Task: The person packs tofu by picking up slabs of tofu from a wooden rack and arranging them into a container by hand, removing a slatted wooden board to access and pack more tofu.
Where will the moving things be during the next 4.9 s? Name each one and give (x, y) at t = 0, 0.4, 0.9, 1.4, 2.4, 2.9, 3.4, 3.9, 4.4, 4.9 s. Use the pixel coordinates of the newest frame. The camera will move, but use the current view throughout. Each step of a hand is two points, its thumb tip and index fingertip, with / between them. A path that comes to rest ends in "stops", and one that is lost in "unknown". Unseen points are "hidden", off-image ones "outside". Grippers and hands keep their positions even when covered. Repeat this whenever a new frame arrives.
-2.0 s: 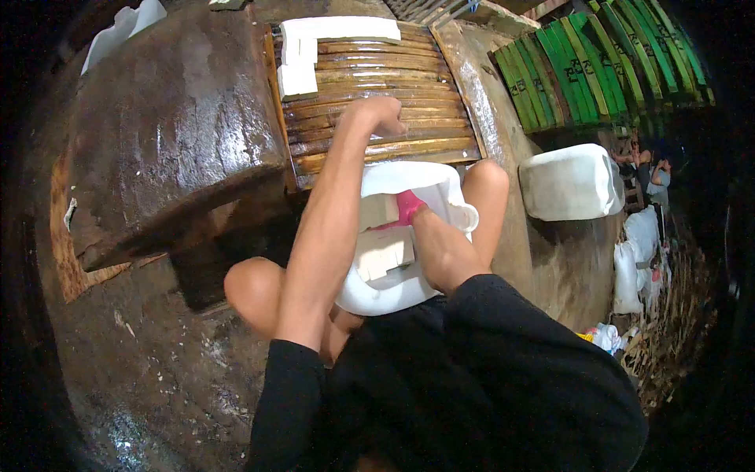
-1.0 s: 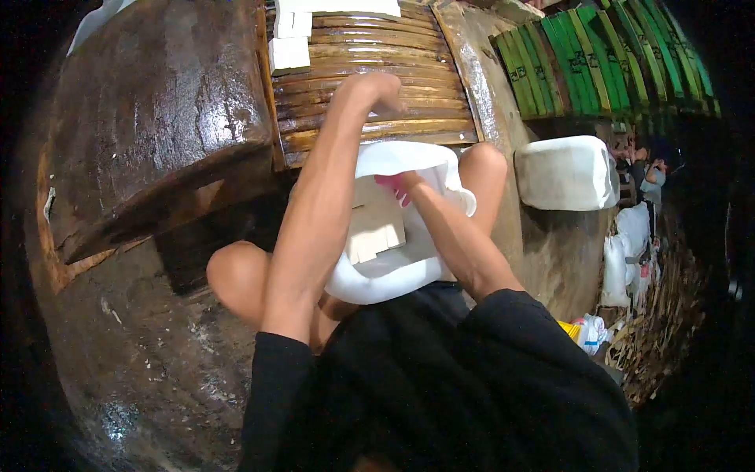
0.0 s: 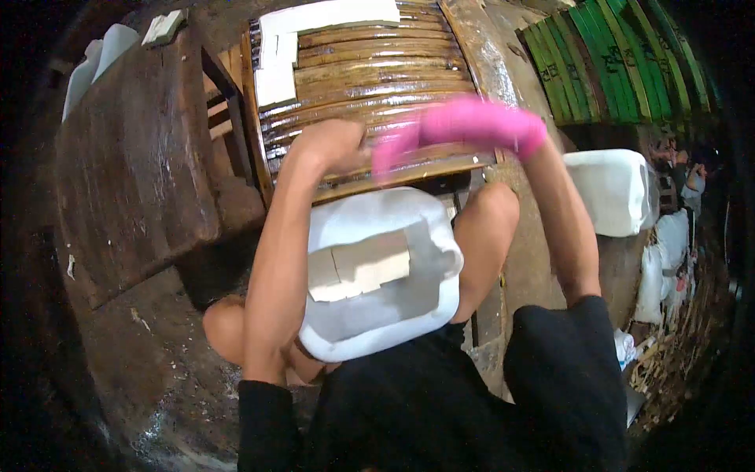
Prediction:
stack of white tofu pieces: (368, 11) (368, 11) (355, 12) (456, 131) (355, 250) (327, 285) (328, 287) (331, 288) hidden hidden
left hand: (369, 157)/(355, 147) (357, 143)/(336, 137) (349, 141)/(330, 137) (360, 144)/(339, 138) (368, 147)/(351, 136) (366, 144)/(350, 133) (364, 143)/(350, 132) (368, 143)/(350, 135) (369, 154)/(352, 145) (359, 141)/(341, 135)
right hand: (437, 127)/(419, 144) (392, 3)/(391, 8) outside/(361, 0) (490, 84)/(446, 95) (288, 250)/(287, 252) (289, 254)/(288, 251) (327, 289)/(327, 287) (331, 298)/(329, 295) (335, 297)/(328, 288) (348, 14)/(371, 11)

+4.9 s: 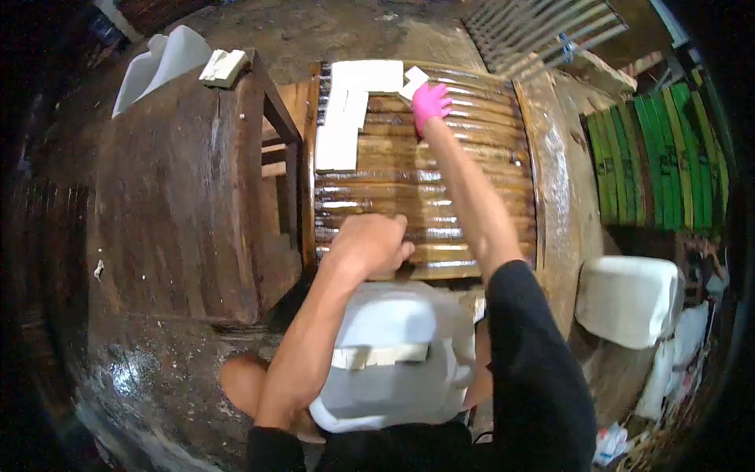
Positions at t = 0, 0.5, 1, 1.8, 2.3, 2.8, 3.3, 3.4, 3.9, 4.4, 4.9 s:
stack of white tofu pieces: (393, 77) (388, 75) (392, 86) (377, 70) (376, 75) (414, 94) (472, 341) (426, 376) (388, 357) (380, 351) (381, 347)
right hand: (424, 82)/(447, 82) (406, 54)/(383, 62) (425, 70)/(390, 67) (387, 43)/(363, 56) (393, 53)/(369, 61) (440, 78)/(412, 79) (527, 270)/(476, 280) (464, 312)/(424, 330) (358, 315)/(370, 313) (358, 322)/(366, 319) (368, 316)/(379, 313)

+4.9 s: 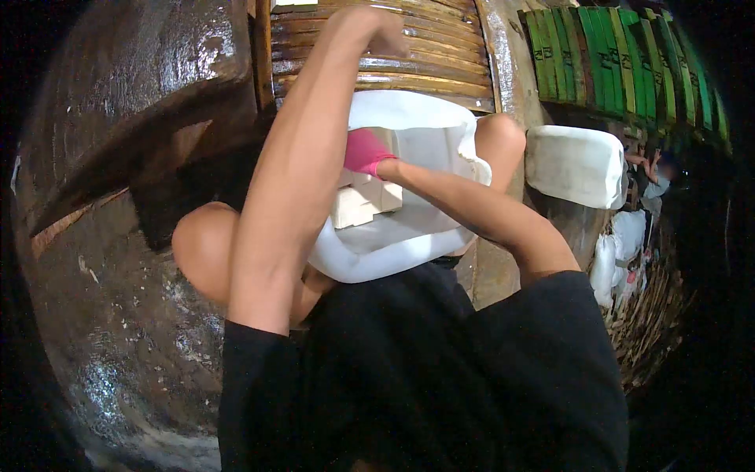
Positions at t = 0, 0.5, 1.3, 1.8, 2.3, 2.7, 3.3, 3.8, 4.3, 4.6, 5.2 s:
stack of white tofu pieces: outside outside outside outside (427, 40) (426, 40) (421, 41) (495, 24) (514, 144) (399, 208) (384, 189)
left hand: (399, 53)/(378, 53) (409, 56)/(388, 51) (389, 43)/(378, 45) (389, 35)/(374, 41) (397, 61)/(372, 41) (421, 73)/(401, 16) (430, 64)/(413, 24) (490, 43)/outside (427, 26)/outside (423, 27)/outside (427, 35)/outside
right hand: (333, 164)/(342, 162) (355, 180)/(359, 176) outside outside (429, 47)/(433, 22) (434, 47)/(450, 14) (436, 23)/(412, 26) (524, 23)/(494, 5) (533, 79)/(491, 91) (375, 139)/(373, 157) (370, 150)/(378, 150)

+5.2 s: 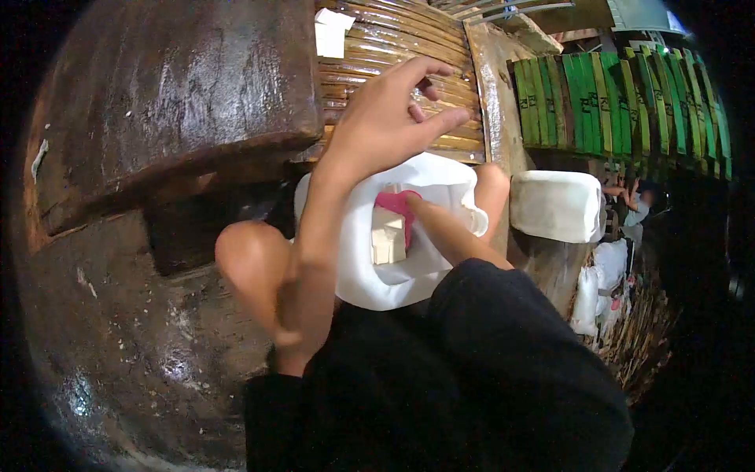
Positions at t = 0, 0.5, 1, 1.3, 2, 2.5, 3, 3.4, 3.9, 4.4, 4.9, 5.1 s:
stack of white tofu pieces: (332, 34) (332, 34) (332, 34) (332, 34) (402, 102) (406, 105) (417, 108) (499, 139) (379, 251) (350, 197) (341, 194) (342, 193)
left hand: (462, 125)/(444, 79) (456, 123)/(438, 85) (398, 131)/(389, 123) (392, 133)/(379, 127) (410, 142)/(383, 120) (415, 142)/(386, 87) (414, 132)/(417, 84) (467, 94)/(494, 53) (413, 112)/(423, 86) (405, 117)/(421, 94) (414, 116)/(429, 94) (406, 115)/(422, 94)
right hand: (378, 198)/(383, 197) (378, 198)/(384, 199) (462, 98)/(427, 110) (302, 20)/outside (401, 88)/(416, 77) (444, 96)/(433, 90) (445, 88)/(425, 89) (547, 119)/(496, 97) (376, 205)/(369, 206) (357, 198)/(358, 193) (345, 190)/(347, 186) (342, 187)/(344, 182)

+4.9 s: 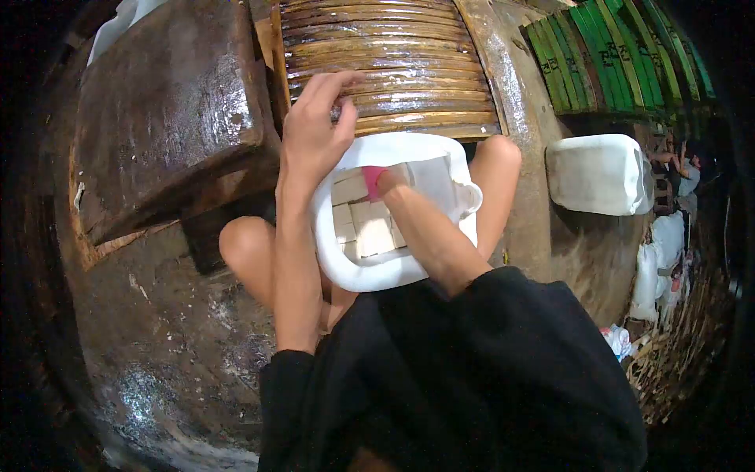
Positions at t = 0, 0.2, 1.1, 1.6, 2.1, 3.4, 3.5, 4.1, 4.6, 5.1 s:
slatted wooden board: (381, 50) (381, 50) (381, 50) (381, 50) (381, 72) (89, 81) (46, 151) (100, 250) (73, 239) (66, 251)
left hand: (346, 101)/(355, 76) (339, 102)/(348, 78) (329, 96)/(326, 88) (517, 99)/(513, 102) (406, 120)/(412, 136) (88, 387)/(84, 306) (76, 378)/(73, 324) (159, 331)/(162, 315) (141, 323)/(143, 312) (370, 120)/(340, 86)
right hand: (352, 182)/(357, 177) (348, 179)/(353, 174) (349, 203)/(340, 205) (511, 99)/(502, 105) (493, 109)/(487, 113) unknown

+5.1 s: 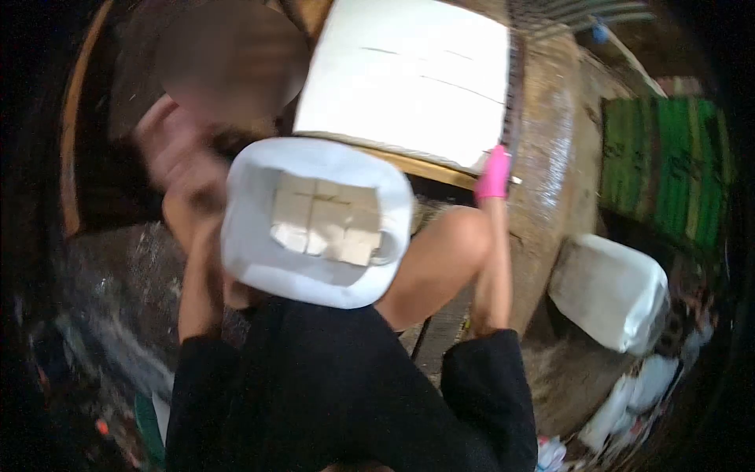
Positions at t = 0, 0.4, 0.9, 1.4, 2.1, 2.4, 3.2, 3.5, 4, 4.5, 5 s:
stack of white tofu pieces: (477, 150) (476, 155) (485, 166) (470, 216) (365, 211) (381, 196) (374, 190) (369, 188) (358, 185) hidden hidden
left hand: (181, 136)/(179, 100) (355, 83)/(348, 80) (342, 81)/(339, 76) (319, 71)/(329, 66) (272, 77)/(286, 70) (273, 79)/(287, 72) (274, 80)/(289, 75) (281, 81)/(295, 73) (297, 88)/(311, 80) (328, 127)/(326, 117) (340, 139)/(333, 118)
right hand: (489, 145)/(486, 143) (490, 132)/(479, 132) (475, 172)/(485, 152) (495, 202)/(452, 148) (342, 192)/(374, 186) (354, 199)/(383, 194) (351, 184)/(374, 181) (351, 182)/(371, 179) (345, 174)/(361, 171) (484, 118)/(480, 112) (448, 124)/(426, 114)

